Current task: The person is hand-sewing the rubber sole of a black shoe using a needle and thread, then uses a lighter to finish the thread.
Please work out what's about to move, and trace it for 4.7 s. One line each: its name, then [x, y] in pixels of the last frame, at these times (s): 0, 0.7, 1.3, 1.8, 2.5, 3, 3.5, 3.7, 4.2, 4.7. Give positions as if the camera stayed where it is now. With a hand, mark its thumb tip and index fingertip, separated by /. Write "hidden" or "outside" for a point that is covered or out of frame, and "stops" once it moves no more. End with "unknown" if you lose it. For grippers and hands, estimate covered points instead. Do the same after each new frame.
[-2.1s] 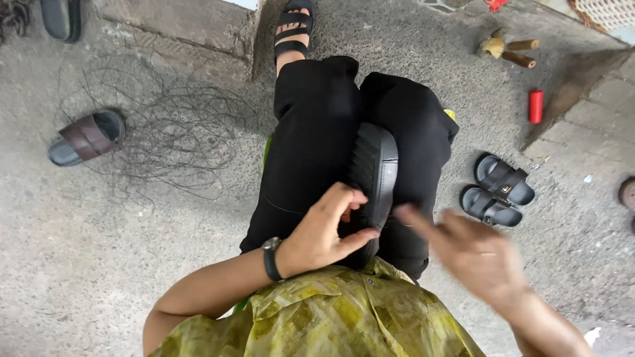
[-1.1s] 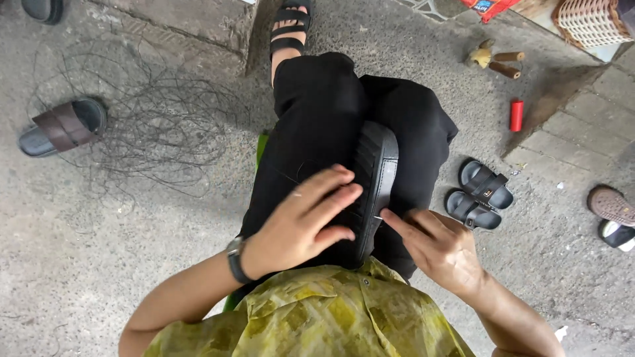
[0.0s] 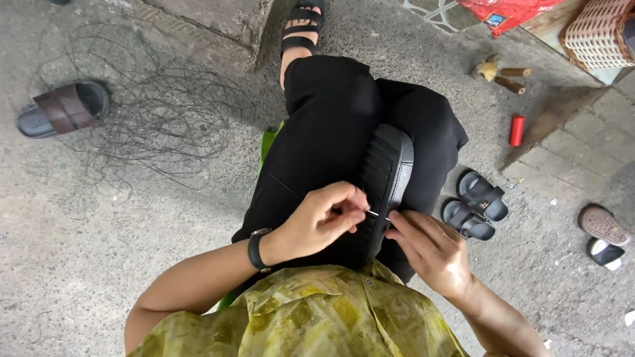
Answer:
sewing needle awl: [381, 216] [390, 221] [384, 221] [381, 219] [392, 234] [393, 232] [417, 248] [428, 256] [394, 218] [384, 210]
black sewing thread: [352, 205] hidden hidden [356, 207] [285, 206] [302, 208] [414, 225] [395, 233] [372, 198] [316, 170]
left hand: [364, 218]/[367, 209] [371, 235]/[379, 184] [370, 237]/[384, 180] [374, 235]/[362, 193] [376, 226]/[368, 212] [386, 245]/[383, 245] [382, 255]/[367, 218] [377, 222]/[379, 233] [370, 171]/[380, 134] [382, 235]/[397, 164]
right hand: [390, 231]/[390, 213] [418, 232]/[394, 217] [397, 232]/[389, 218] [387, 233]/[394, 218] [423, 238]/[406, 216] [413, 243]/[406, 232] [490, 233]/[515, 211] [410, 251]/[403, 239] [423, 231]/[402, 214] [409, 228]/[389, 211]

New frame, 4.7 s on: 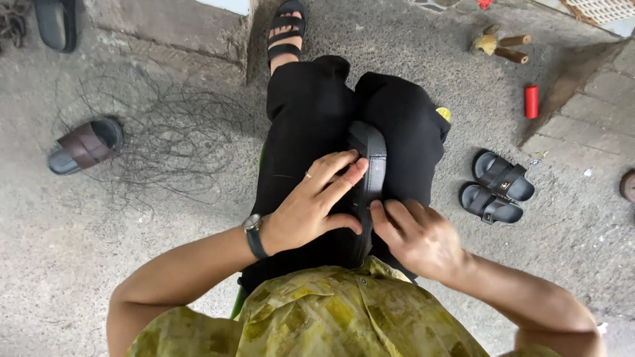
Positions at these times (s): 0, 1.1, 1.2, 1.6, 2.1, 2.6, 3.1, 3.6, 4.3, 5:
sewing needle awl: [368, 207] [390, 230] [382, 231] [383, 220] [395, 229] [390, 216] [376, 207] [373, 205] [364, 202] [382, 221]
black sewing thread: [288, 177] [293, 204] [296, 209] [294, 207] [345, 217] [337, 153] [297, 169] [320, 185] [346, 203] [353, 204]
left hand: [364, 233]/[365, 161] [371, 231]/[374, 232] [375, 246]/[366, 240] [376, 244]/[364, 241] [364, 238]/[338, 224] [322, 103]/[332, 126] [365, 231]/[368, 157] [363, 230]/[346, 200] [364, 227]/[344, 205] [363, 222]/[359, 199]
right hand: [396, 222]/[373, 207] [415, 239]/[399, 226] [405, 241]/[394, 235] [402, 236]/[399, 224] [403, 247]/[406, 208] [398, 218]/[386, 199] [416, 216]/[383, 201] [386, 216]/[383, 201] [385, 216]/[372, 199] [405, 219]/[381, 206]

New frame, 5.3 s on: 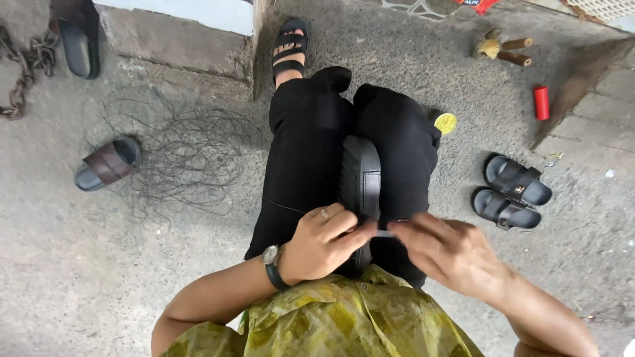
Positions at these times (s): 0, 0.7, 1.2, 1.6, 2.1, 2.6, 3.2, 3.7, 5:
sewing needle awl: [384, 233] [410, 247] [373, 208] [370, 205] [361, 205] [364, 206] [380, 220] [404, 238] [361, 194]
black sewing thread: [290, 208] [373, 220] [338, 193] [337, 188] [336, 183] [347, 203] [294, 207] [373, 222] hidden
left hand: [368, 224]/[373, 226] [339, 218]/[357, 226] [330, 164]/[332, 133] [362, 223]/[359, 165] [355, 226]/[343, 202] [355, 223]/[348, 200] [378, 237]/[366, 233] [351, 216]/[355, 220] [363, 208]/[358, 166]
right hand: [409, 241]/[388, 227] [398, 235]/[387, 228] [405, 215]/[379, 202] [401, 218]/[376, 202] [379, 216]/[367, 203] [385, 216]/[374, 204] [404, 231]/[389, 222] [400, 232]/[390, 226] [386, 207]/[370, 193]

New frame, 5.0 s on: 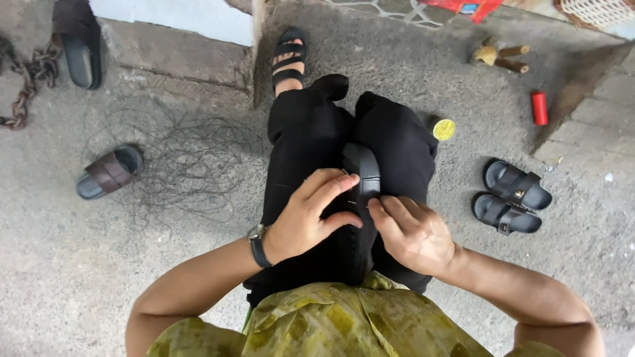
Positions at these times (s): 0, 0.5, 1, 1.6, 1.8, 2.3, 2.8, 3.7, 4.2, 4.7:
black rubber-soled shoe: [360, 210] [358, 212] [366, 195] [365, 197] [367, 189] [367, 189] [363, 187] [360, 175] [368, 189] [364, 190]
sewing needle awl: [362, 203] [362, 209] [395, 225] [401, 206] [417, 228] [377, 191] [365, 187] [410, 183] hidden hidden
black sewing thread: hidden [343, 206] [296, 195] [393, 213] [390, 199] [340, 165] [317, 173] [283, 185] [376, 192] [355, 140]
left hand: [364, 218]/[358, 177] [348, 219]/[349, 202] [375, 211]/[380, 215] [359, 219]/[339, 217] [355, 178]/[359, 202] [327, 135]/[331, 106] [368, 201]/[361, 161] [375, 198]/[380, 179] [370, 224]/[361, 211] [346, 82]/[350, 132]
right hand: [387, 216]/[371, 202] [376, 221]/[373, 207] [423, 225]/[403, 214] [410, 222]/[411, 198] [403, 224]/[394, 218] [412, 198]/[383, 185] [387, 201]/[374, 183] [456, 197]/[415, 184] [558, 199]/[544, 185] [398, 205]/[385, 204]

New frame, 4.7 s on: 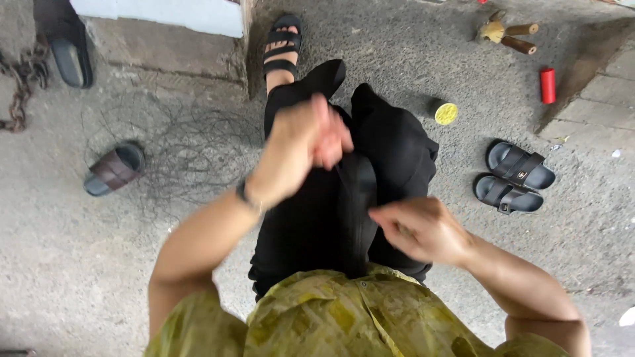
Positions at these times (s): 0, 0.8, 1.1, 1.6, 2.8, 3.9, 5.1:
sewing needle awl: hidden [365, 205] [360, 204] [365, 207] hidden [361, 200] [380, 222]
black sewing thread: [341, 178] [290, 175] [308, 185] [337, 202] [338, 175] [334, 200] [362, 219]
left hand: [330, 124]/[337, 168] [357, 221]/[347, 193] [352, 219]/[331, 201] [345, 217]/[335, 200] [323, 109]/[347, 147] [344, 222]/[321, 227] [353, 222]/[336, 219]
right hand: [389, 226]/[376, 226] [398, 217]/[369, 202] [380, 214]/[368, 201] [387, 216]/[366, 202] [390, 219]/[377, 214] [377, 210]/[370, 196] [389, 234]/[386, 197]

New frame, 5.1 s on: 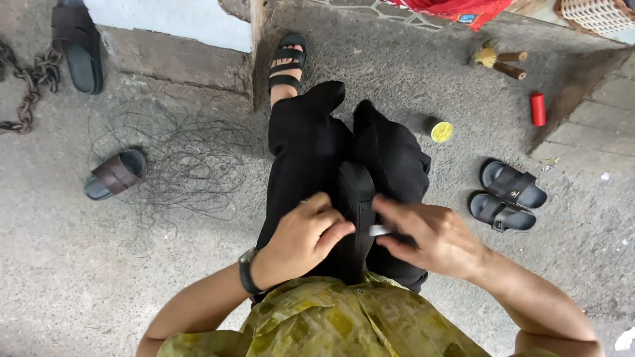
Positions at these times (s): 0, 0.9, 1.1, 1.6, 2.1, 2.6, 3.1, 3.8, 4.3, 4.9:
sewing needle awl: [379, 230] [364, 202] [359, 201] [360, 200] [369, 207] [378, 214] [379, 232] [383, 207] [366, 209] [353, 207]
black sewing thread: [362, 226] hidden hidden [340, 197] [352, 203] [364, 210] [367, 228] [333, 155] hidden hidden
left hand: [353, 228]/[337, 225] [355, 216]/[349, 193] [358, 216]/[350, 190] [351, 220]/[339, 202] [351, 221]/[347, 200] [366, 220]/[357, 229] [365, 226]/[339, 198] [311, 91]/[310, 128] [359, 222]/[350, 191] [359, 219]/[351, 189]
right hand: [387, 241]/[386, 206] [402, 205]/[370, 195] [384, 205]/[366, 196] [389, 212]/[368, 197] [393, 205]/[370, 199] [406, 225]/[390, 217] [389, 227]/[379, 206] [378, 194]/[367, 186] [404, 215]/[371, 206] [380, 213]/[362, 202]

